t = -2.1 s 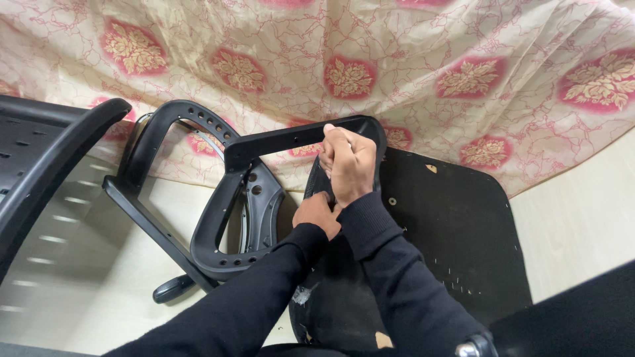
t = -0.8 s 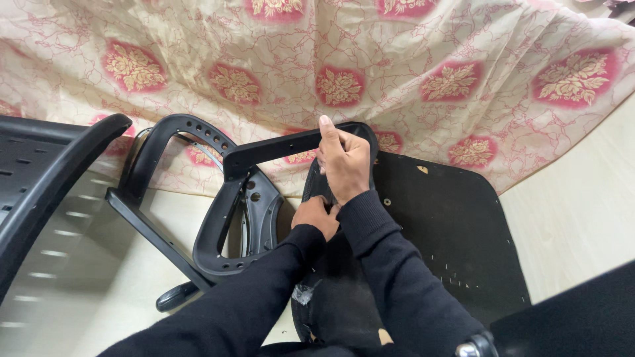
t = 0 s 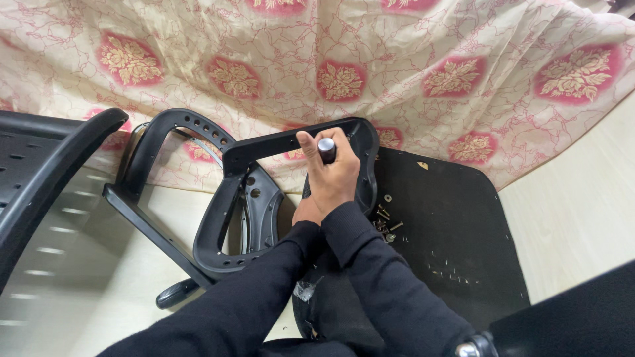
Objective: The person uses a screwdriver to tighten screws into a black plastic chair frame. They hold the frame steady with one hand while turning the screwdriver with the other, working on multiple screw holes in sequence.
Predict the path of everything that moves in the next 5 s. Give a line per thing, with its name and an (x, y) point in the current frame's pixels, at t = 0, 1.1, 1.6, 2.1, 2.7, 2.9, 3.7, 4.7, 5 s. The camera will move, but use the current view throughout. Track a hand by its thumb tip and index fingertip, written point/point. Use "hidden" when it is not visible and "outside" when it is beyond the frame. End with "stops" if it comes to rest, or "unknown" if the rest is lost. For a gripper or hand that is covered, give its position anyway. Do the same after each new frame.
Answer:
red and black screwdriver: (326, 152) (345, 160) (349, 170) (347, 175) (344, 177) (345, 174) (359, 171) (353, 173) (353, 170)
right hand: (304, 133)/(317, 152) (322, 150)/(344, 137) (346, 147)/(361, 134) (335, 153)/(350, 142) (336, 153)/(348, 144) (343, 151)/(350, 139) (367, 150)/(374, 135) (355, 150)/(365, 141) (359, 151)/(363, 139)

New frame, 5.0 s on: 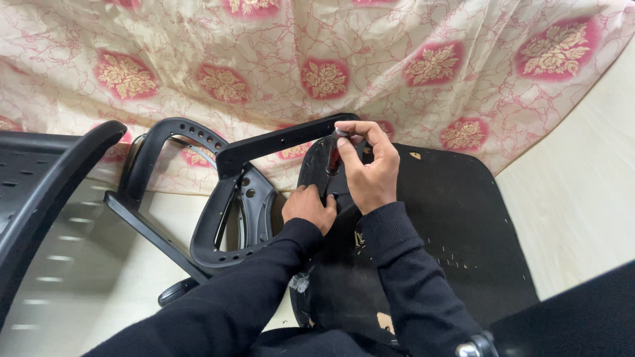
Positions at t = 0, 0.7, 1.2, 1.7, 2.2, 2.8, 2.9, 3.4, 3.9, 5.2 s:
red and black screwdriver: (334, 160) (338, 156) (342, 154) (336, 158) (332, 159) (331, 160) (332, 158) (337, 155) (368, 125) (352, 110)
right hand: (339, 141)/(342, 128) (324, 157)/(344, 131) (340, 156)/(357, 127) (343, 147)/(347, 126) (333, 151)/(341, 128) (332, 144)/(340, 127) (335, 144)/(340, 123) (333, 149)/(347, 118) (367, 119)/(385, 95) (349, 104)/(356, 76)

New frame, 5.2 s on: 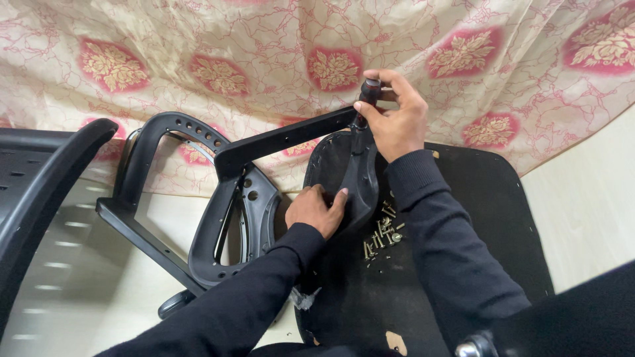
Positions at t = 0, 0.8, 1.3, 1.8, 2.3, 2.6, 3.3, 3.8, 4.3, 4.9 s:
red and black screwdriver: (362, 111) (360, 111) (357, 111) (356, 109) (360, 113) (367, 117) (380, 119) (378, 121) stops
left hand: (345, 192)/(324, 199) (384, 184)/(336, 155) (383, 182)/(344, 153) (385, 183)/(342, 156) (387, 184)/(342, 159) stops
right hand: (359, 105)/(369, 74) (354, 90)/(360, 71) (349, 89)/(354, 70) (353, 85)/(351, 68) (354, 88)/(358, 74) (367, 91)/(366, 76) (388, 101)/(393, 83) (379, 102)/(396, 99) (374, 103)/(388, 96) (377, 100)/(385, 91)

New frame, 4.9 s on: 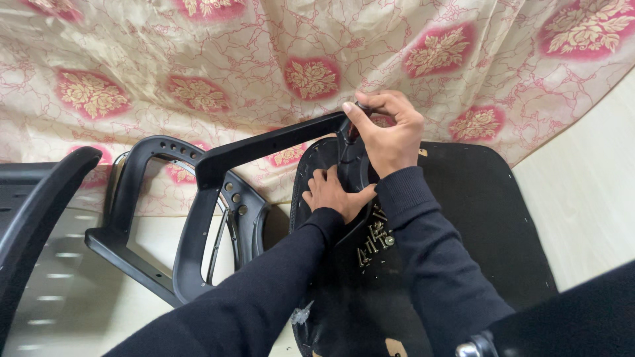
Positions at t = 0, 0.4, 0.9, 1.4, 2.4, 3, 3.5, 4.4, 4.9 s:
right hand: (352, 107)/(360, 96) (361, 103)/(361, 92) (349, 106)/(363, 101) (345, 109)/(349, 92) (359, 108)/(359, 93) (351, 103)/(364, 96) (348, 100)/(360, 101) (362, 100)/(362, 83) (358, 103)/(362, 83)

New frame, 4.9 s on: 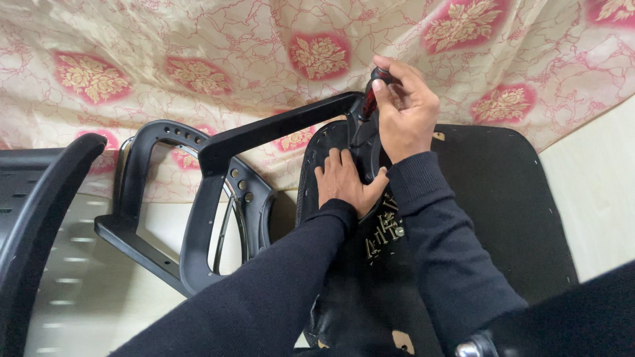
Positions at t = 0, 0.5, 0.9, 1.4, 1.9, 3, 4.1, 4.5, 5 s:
right hand: (375, 84)/(379, 60) (364, 90)/(371, 64) (348, 92)/(359, 66) (357, 90)/(363, 62) (365, 86)/(377, 66) (359, 89)/(382, 70) (367, 91)/(373, 65) (362, 90)/(381, 68) (383, 92)/(397, 62)

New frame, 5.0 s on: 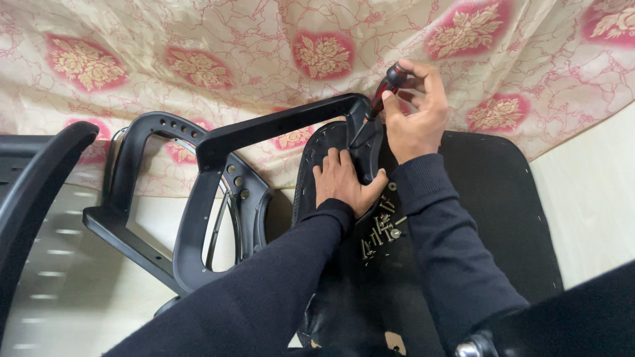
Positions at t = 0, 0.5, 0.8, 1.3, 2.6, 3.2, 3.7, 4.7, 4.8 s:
red and black screwdriver: (379, 100) (371, 108) (367, 110) (367, 113) (387, 92) (411, 109) (465, 142) (496, 155) (529, 128)
black plastic chair armrest frame: (265, 126) (263, 126) (262, 127) (260, 128) (265, 128) (269, 135) (267, 132) (272, 154) (270, 155)
left hand: (384, 173)/(347, 165) (384, 175)/(348, 164) (383, 174)/(346, 164) (382, 174)/(345, 163) (383, 173)/(343, 158) (373, 170)/(344, 174) (361, 162)/(351, 173) (366, 219)/(334, 186) (365, 221)/(336, 190)
right hand: (387, 94)/(403, 65) (379, 88)/(391, 76) (371, 89)/(384, 83) (373, 90)/(385, 84) (382, 97)/(410, 61) (407, 114)/(450, 83) (471, 145)/(531, 138) (541, 128)/(610, 82) (576, 87)/outside

